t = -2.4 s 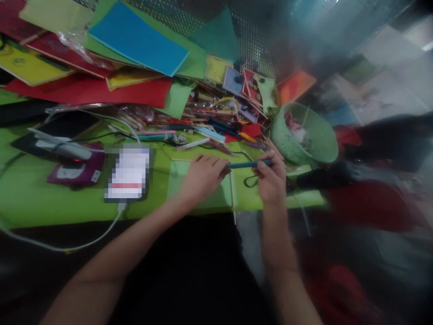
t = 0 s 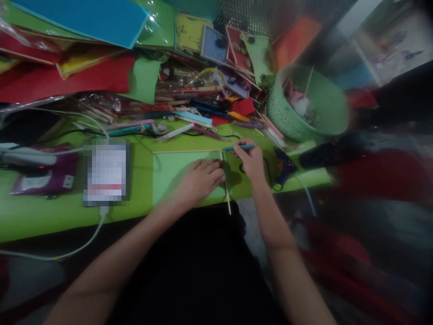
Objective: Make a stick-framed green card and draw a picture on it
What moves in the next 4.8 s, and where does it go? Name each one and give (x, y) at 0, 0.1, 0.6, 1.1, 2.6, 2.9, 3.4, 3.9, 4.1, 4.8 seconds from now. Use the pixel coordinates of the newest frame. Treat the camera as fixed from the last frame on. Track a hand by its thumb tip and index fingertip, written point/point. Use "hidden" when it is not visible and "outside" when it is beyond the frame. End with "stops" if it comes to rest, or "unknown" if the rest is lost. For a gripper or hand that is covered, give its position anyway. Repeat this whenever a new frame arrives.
blue pen: (238, 148) (238, 148) (237, 149) (238, 150) (246, 182) (247, 190) (260, 182) (247, 178) (246, 177) (197, 118)
left hand: (222, 178)/(223, 175) (222, 178)/(222, 176) (222, 177)/(221, 176) (222, 177)/(222, 176) (222, 177)/(224, 173) (222, 177)/(223, 173) (223, 176)/(224, 171) (222, 179)/(224, 176) (223, 180)/(223, 179) (191, 174)/(190, 156)
right hand: (234, 144)/(236, 148) (234, 144)/(235, 148) (234, 146)/(235, 149) (234, 148)/(235, 150) (241, 180)/(242, 185) (241, 189)/(243, 193) (257, 177)/(257, 180) (243, 175)/(245, 177) (241, 173)/(243, 177) (189, 116)/(198, 116)

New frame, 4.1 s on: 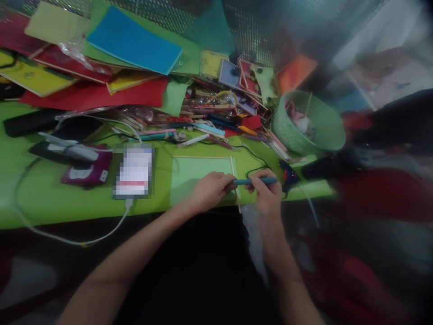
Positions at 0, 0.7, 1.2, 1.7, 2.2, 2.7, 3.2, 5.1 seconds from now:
light green paper sheet: (204, 181) (204, 181) (204, 181) (204, 186) (206, 192) (207, 181) (207, 181) (218, 158)
blue pen: (254, 181) (216, 129) hidden hidden hidden hidden hidden hidden
thin wooden stick: (201, 157) (201, 157) (201, 157) (189, 159) (186, 157) (186, 157) (186, 157) hidden
thin wooden stick: (235, 184) (235, 184) (235, 185) (227, 168) (219, 157) (217, 154) (217, 154) hidden
scissors with red and yellow handles: (220, 100) (220, 100) (220, 100) (220, 100) (220, 100) (220, 100) (229, 86) hidden
left hand: (234, 184)/(232, 184) (206, 176)/(205, 161) (199, 192)/(205, 177) (198, 211)/(206, 186) (177, 204)/(205, 198) (178, 197)/(203, 188) (185, 193)/(207, 184) (187, 176)/(200, 161)
right hand: (251, 177)/(253, 180) (210, 128)/(217, 128) (227, 164)/(229, 163) (228, 165)/(221, 160) (214, 153)/(211, 149) (240, 117)/(238, 114) (231, 96)/(228, 84) unknown

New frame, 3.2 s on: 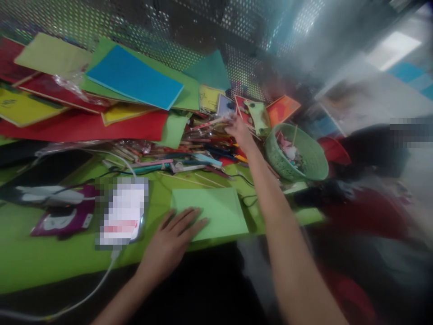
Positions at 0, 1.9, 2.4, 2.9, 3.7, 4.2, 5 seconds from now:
light green paper sheet: (208, 213) (221, 199) (223, 194) (232, 181) (205, 158) (205, 161) (204, 162)
scissors with red and yellow handles: (227, 120) hidden (273, 199) (277, 198) (256, 207) stops
left hand: (182, 233)/(206, 221) (190, 224)/(207, 213) (199, 230)/(199, 221) (229, 212)/(227, 214) (226, 187)/(226, 194) stops

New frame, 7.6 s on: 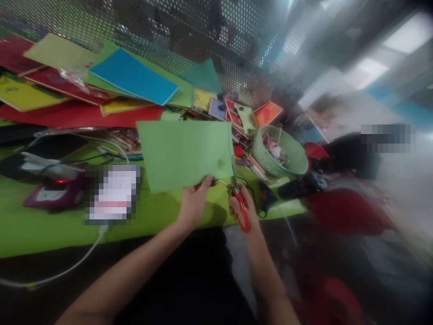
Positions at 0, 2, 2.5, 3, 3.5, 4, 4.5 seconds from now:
light green paper sheet: (187, 154) hidden (202, 157) (199, 163) (202, 168) (202, 170) (203, 171)

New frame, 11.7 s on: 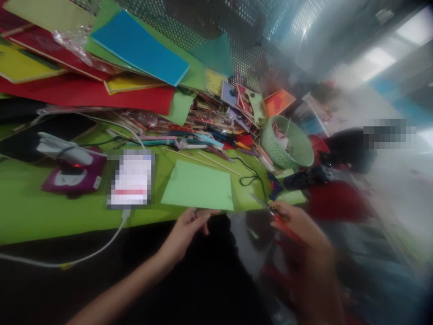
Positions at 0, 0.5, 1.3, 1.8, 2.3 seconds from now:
light green paper sheet: (199, 186) (205, 190) stops
thin wooden stick: (219, 164) (219, 164) (217, 161) (206, 173) (202, 171)
scissors with red and yellow handles: (272, 210) (253, 136) (245, 140) stops
left hand: (212, 213)/(204, 225) (218, 221)/(222, 222) (208, 213)/(214, 196) (209, 213)/(214, 196) (201, 198)/(201, 179)
right hand: (272, 221)/(268, 208) (254, 144)/(252, 134) (230, 168)/(229, 169) (226, 172)/(225, 174) (222, 172)/(221, 173)

